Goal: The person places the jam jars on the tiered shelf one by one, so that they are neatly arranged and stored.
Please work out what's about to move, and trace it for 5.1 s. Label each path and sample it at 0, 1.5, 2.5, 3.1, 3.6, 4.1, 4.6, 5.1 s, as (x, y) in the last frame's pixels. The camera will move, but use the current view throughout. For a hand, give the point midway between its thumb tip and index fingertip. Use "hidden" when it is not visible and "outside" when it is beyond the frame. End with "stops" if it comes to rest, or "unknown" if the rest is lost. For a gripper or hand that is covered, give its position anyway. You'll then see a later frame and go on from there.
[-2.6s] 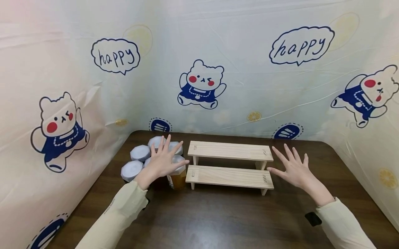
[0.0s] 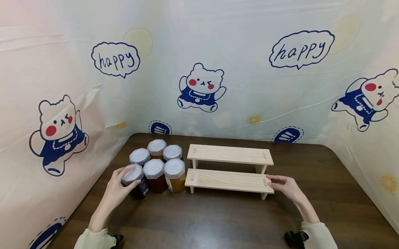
dark purple jam jar: (136, 182) (132, 163) (184, 153) (207, 149) (228, 147) (246, 144) (254, 142) (257, 144)
left hand: (131, 175) (124, 155) (179, 146) (205, 142) (228, 140) (246, 136) (254, 134) (258, 137)

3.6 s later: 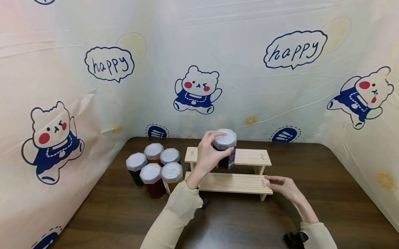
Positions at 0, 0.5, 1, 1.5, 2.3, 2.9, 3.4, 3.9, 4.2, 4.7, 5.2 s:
dark purple jam jar: (224, 149) (243, 145) (250, 143) stops
left hand: (224, 142) (243, 137) (251, 135) (255, 138) (247, 140) (238, 150) (222, 159) (202, 162) (187, 163) (166, 171) (154, 174)

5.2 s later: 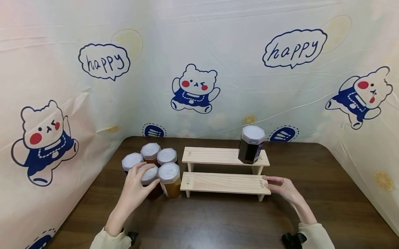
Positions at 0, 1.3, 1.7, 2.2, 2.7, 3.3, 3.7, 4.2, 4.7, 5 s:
red jam jar: (151, 181) (151, 181) (151, 181) (149, 182) (143, 181) (141, 175) (139, 168) (148, 159) (167, 154) (177, 153)
left hand: (150, 175) (146, 176) (146, 176) (145, 175) (137, 173) (136, 166) (133, 158) (142, 150) (162, 145) (173, 143)

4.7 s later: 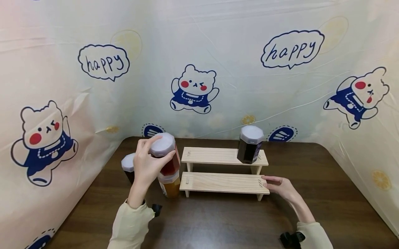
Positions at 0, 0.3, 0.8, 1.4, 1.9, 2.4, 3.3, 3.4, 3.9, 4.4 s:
red jam jar: (166, 154) (176, 153) (192, 150) (209, 146) (219, 144) (224, 144) stops
left hand: (161, 145) (172, 143) (189, 141) (208, 136) (218, 134) (223, 134) (218, 137) (216, 138) (211, 149) (196, 157)

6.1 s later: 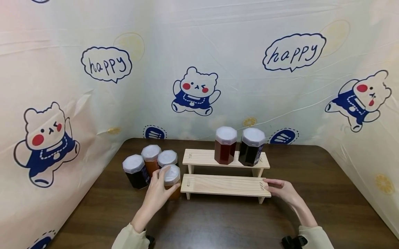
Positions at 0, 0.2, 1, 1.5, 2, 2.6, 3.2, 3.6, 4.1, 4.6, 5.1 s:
yellow jam jar: (172, 182) (172, 182) (172, 183) (169, 182) (169, 176) (171, 166) (177, 157) (184, 153) (195, 149) (201, 145) (202, 144)
left hand: (168, 176) (168, 176) (168, 176) (166, 173) (166, 168) (167, 158) (173, 148) (180, 144) (192, 140) (198, 136) (199, 133)

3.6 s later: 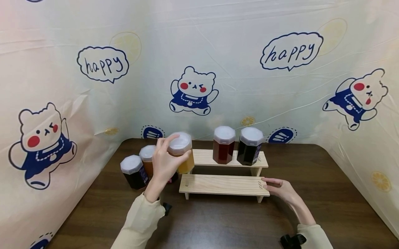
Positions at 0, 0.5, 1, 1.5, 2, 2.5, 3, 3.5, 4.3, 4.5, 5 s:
yellow jam jar: (182, 153) (193, 149) (199, 145) stops
left hand: (178, 144) (190, 140) (196, 135) (197, 133) (198, 134) (198, 134) (195, 137) (186, 143) (164, 153) (157, 156) (145, 161)

